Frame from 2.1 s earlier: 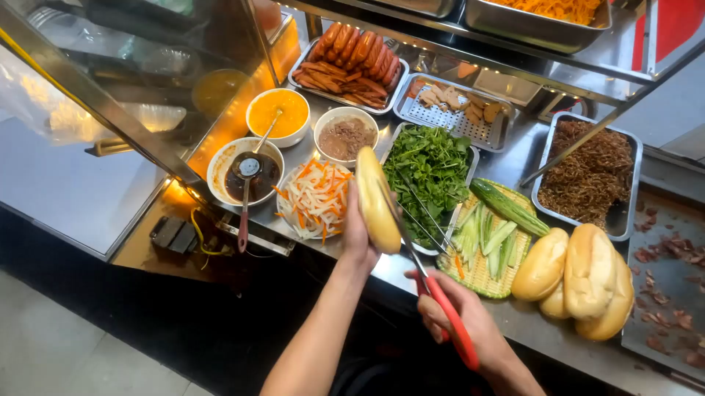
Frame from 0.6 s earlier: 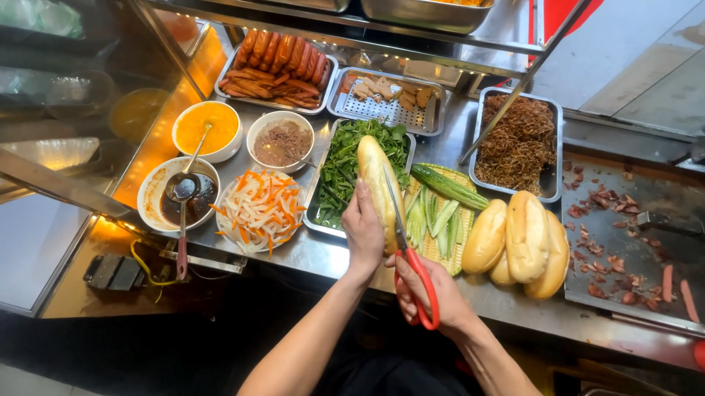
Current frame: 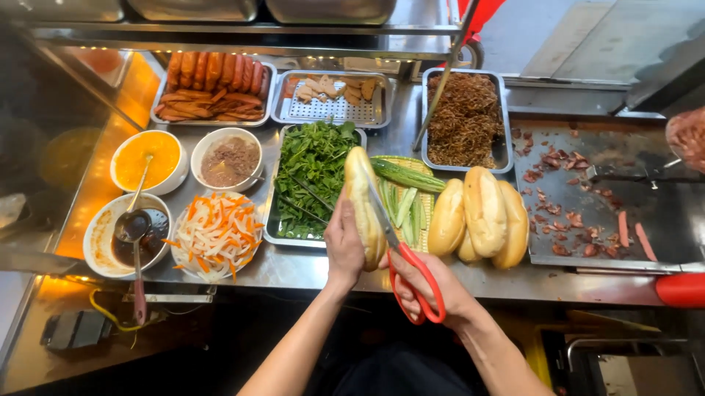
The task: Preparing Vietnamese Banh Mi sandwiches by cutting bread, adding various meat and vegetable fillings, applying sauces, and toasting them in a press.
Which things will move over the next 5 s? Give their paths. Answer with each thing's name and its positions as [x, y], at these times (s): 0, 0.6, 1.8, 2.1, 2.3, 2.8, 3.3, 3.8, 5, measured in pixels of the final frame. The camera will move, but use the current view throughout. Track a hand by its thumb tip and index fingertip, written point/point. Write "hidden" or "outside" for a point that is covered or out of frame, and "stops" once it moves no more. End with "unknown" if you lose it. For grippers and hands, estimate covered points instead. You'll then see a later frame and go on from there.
pale slim baguette: [365, 206] [445, 178] [437, 179] stops
golden sandwich baguette: hidden hidden outside [237, 94] [333, 164] [365, 202] [368, 227] [430, 203] [568, 288]
red-handled scissors: [401, 250] hidden hidden hidden [411, 225] [458, 241] [544, 247] [552, 245] [552, 245]
left hand: [344, 202]/[349, 187] [460, 178]/[434, 163] outside [123, 31]/[196, 29] [279, 115]/[325, 130] [367, 194]/[358, 177] [353, 216]/[377, 227] [439, 228]/[412, 187] [537, 304]/[571, 287]
right hand: [395, 256]/[383, 271] [514, 239]/[496, 240] unknown

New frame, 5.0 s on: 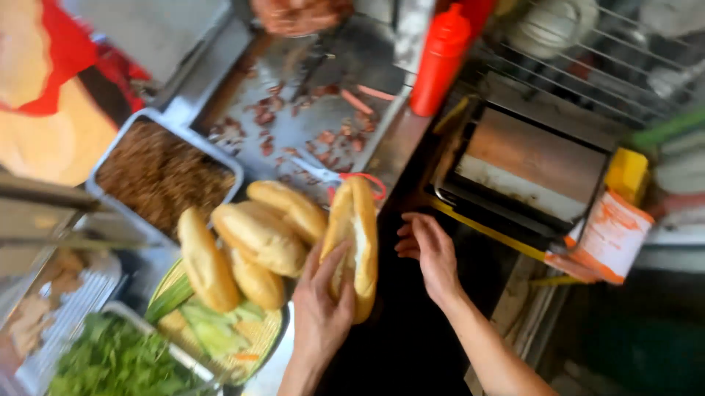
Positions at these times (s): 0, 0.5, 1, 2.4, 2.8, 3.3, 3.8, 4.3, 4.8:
golden sandwich baguette: [352, 246] [505, 212] [475, 170] outside outside outside outside outside outside
left hand: [350, 287]/[352, 244] [485, 218]/[506, 204] [449, 192]/[464, 159] outside outside outside outside outside outside
right hand: [414, 226]/[402, 221] [458, 300]/[452, 295] [475, 247]/[469, 245] outside outside outside outside outside outside

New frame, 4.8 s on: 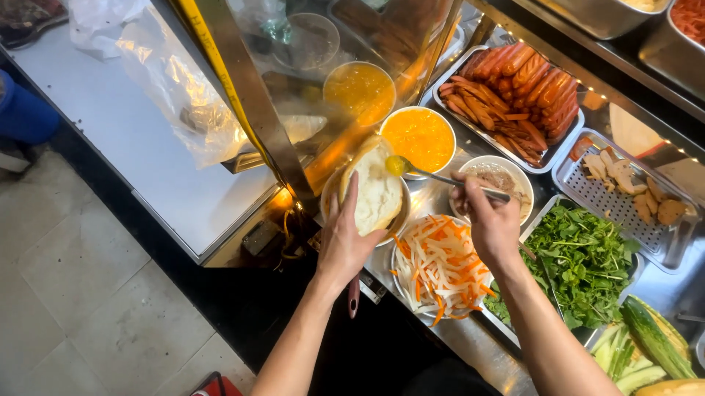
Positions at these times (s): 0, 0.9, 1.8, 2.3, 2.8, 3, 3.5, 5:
golden sandwich baguette: [372, 189] [389, 177] [417, 188] [424, 193] [422, 196] [428, 197] [505, 203] [423, 199]
small long-handled metal spoon: [441, 179] hidden hidden hidden hidden hidden [540, 174] [540, 174]
metal pate spoon: [519, 243] [519, 243] [519, 214] [518, 235] [516, 236] [521, 237] [543, 211] [515, 234]
left hand: [383, 232]/[353, 169] [384, 237]/[369, 161] [419, 243]/[394, 176] [429, 242]/[402, 176] [428, 245]/[402, 179] [432, 244]/[409, 178] [490, 256]/[487, 174] [426, 254]/[404, 181]
right hand: [466, 179]/[452, 173] [439, 264]/[424, 252] [506, 212]/[509, 203] [533, 245]/[523, 240] [532, 242]/[520, 238] [544, 238]/[528, 235] [555, 235]/[547, 222] [511, 229]/[501, 225]

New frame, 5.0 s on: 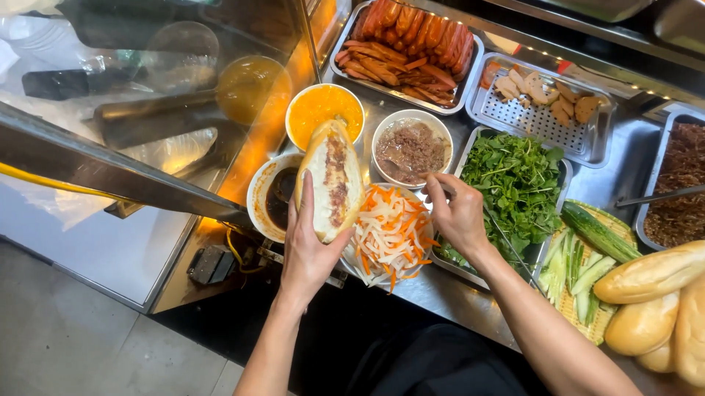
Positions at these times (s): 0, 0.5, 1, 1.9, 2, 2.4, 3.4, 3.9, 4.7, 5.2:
golden sandwich baguette: [331, 180] [368, 156] [373, 154] [617, 265] [661, 289] outside outside outside outside [487, 358]
metal pate spoon: [438, 183] [414, 171] [436, 159] hidden hidden hidden hidden hidden hidden [442, 196]
left hand: [352, 232]/[305, 169] [374, 213]/[343, 141] [366, 225]/[354, 146] [588, 316]/[595, 235] [632, 345]/[633, 256] outside outside outside outside/[679, 377] outside/[453, 357]
right hand: [432, 180]/[423, 179] [444, 193]/[431, 182] [465, 164]/[452, 165] outside outside outside outside outside outside [512, 282]/[532, 258]

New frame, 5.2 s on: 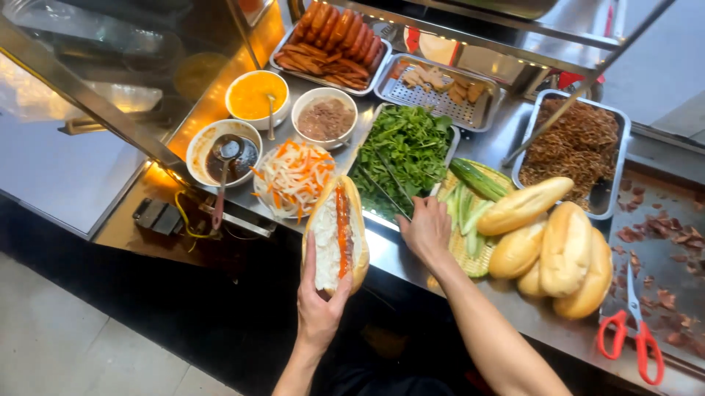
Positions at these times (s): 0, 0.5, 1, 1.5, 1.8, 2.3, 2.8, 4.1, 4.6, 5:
golden sandwich baguette: [336, 235] [321, 199] [355, 169] [336, 185] [339, 193] [354, 179] [363, 175] [373, 185] [384, 150] [393, 131]
metal tongs: [399, 196] [409, 199] [408, 207] [412, 219] [423, 219] [440, 216] [406, 223] [464, 228] [461, 166] [488, 108]
bunch of green herbs: hidden hidden [361, 186] [337, 191] [340, 199] [354, 186] [367, 192] [372, 195] [387, 163] [399, 141]
small bunch of green herbs: hidden hidden hidden hidden hidden [403, 169] [364, 159] [379, 168] [391, 132] [400, 110]
cucumber strip: hidden hidden hidden hidden hidden hidden hidden [433, 174] [383, 145] [393, 126]
left hand: [349, 276]/[309, 235] [331, 240]/[296, 192] [370, 212]/[334, 159] [351, 227]/[310, 180] [352, 234]/[314, 187] [366, 217]/[327, 171] [385, 219]/[339, 167] [384, 228]/[352, 174] [400, 195]/[360, 142] [411, 167]/[367, 124]
right hand: [399, 215]/[416, 196] [407, 218]/[415, 199] [418, 237]/[424, 211] [419, 237]/[426, 217] [429, 241]/[435, 222] [440, 238]/[449, 223] [408, 245]/[421, 222] [458, 254]/[470, 238] [453, 189]/[469, 174] [486, 124]/[496, 117]

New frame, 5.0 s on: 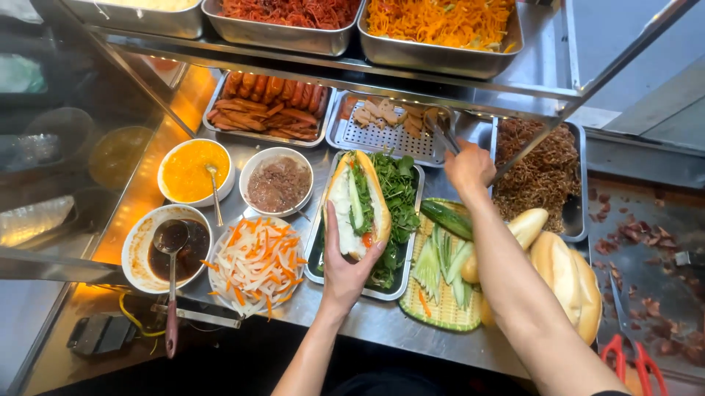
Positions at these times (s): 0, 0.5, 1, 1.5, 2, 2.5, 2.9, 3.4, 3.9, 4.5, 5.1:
golden sandwich baguette: [356, 206] [359, 167] [336, 160] [339, 149] [328, 150] [330, 157] [333, 154] [302, 155] [316, 136] [324, 147] [331, 157]
metal tongs: [446, 136] [419, 168] [407, 125] [408, 144] [408, 135] [435, 128] [392, 137] [367, 111] [377, 178] [424, 129] [411, 135]
bunch of green herbs: [365, 216] [364, 182] [342, 172] [345, 158] [334, 161] [335, 171] [331, 170] [301, 171] hidden hidden hidden
small bunch of green herbs: [359, 181] [364, 150] hidden hidden hidden hidden hidden hidden hidden hidden hidden
cucumber strip: [355, 200] [358, 163] [336, 165] [338, 152] [331, 158] [333, 167] hidden hidden hidden hidden hidden
pork roll slice: [432, 117] [377, 123] [335, 137] [337, 128] [324, 126] [329, 133] [331, 130] [297, 130] [313, 112] [323, 121] [329, 132]
pork roll slice: hidden hidden hidden [379, 118] [330, 144] [332, 152] [333, 146] [302, 146] [317, 126] [325, 137] [328, 146]
pork roll slice: hidden hidden hidden hidden hidden [388, 108] [340, 163] [310, 164] [325, 140] [331, 152] [338, 162]
orange-edged ham slice: hidden hidden hidden hidden hidden hidden hidden [338, 102] [318, 152] [329, 170] [337, 180]
left hand: [383, 245]/[326, 200] [382, 205]/[332, 162] [360, 192]/[306, 156] [363, 180]/[313, 146] [354, 178]/[301, 145] [354, 188]/[304, 151] [358, 189]/[305, 151] [330, 187]/[275, 154] [346, 172]/[287, 136] [348, 181]/[298, 144] [356, 197]/[302, 155]
right hand: [448, 156]/[456, 146] [431, 191]/[436, 177] [409, 141]/[420, 128] [411, 161]/[418, 154] [409, 164]/[420, 145] [438, 143]/[442, 130] [403, 160]/[405, 140] [369, 128]/[371, 117] [392, 196]/[395, 171] [425, 151]/[434, 138] [417, 163]/[425, 143]

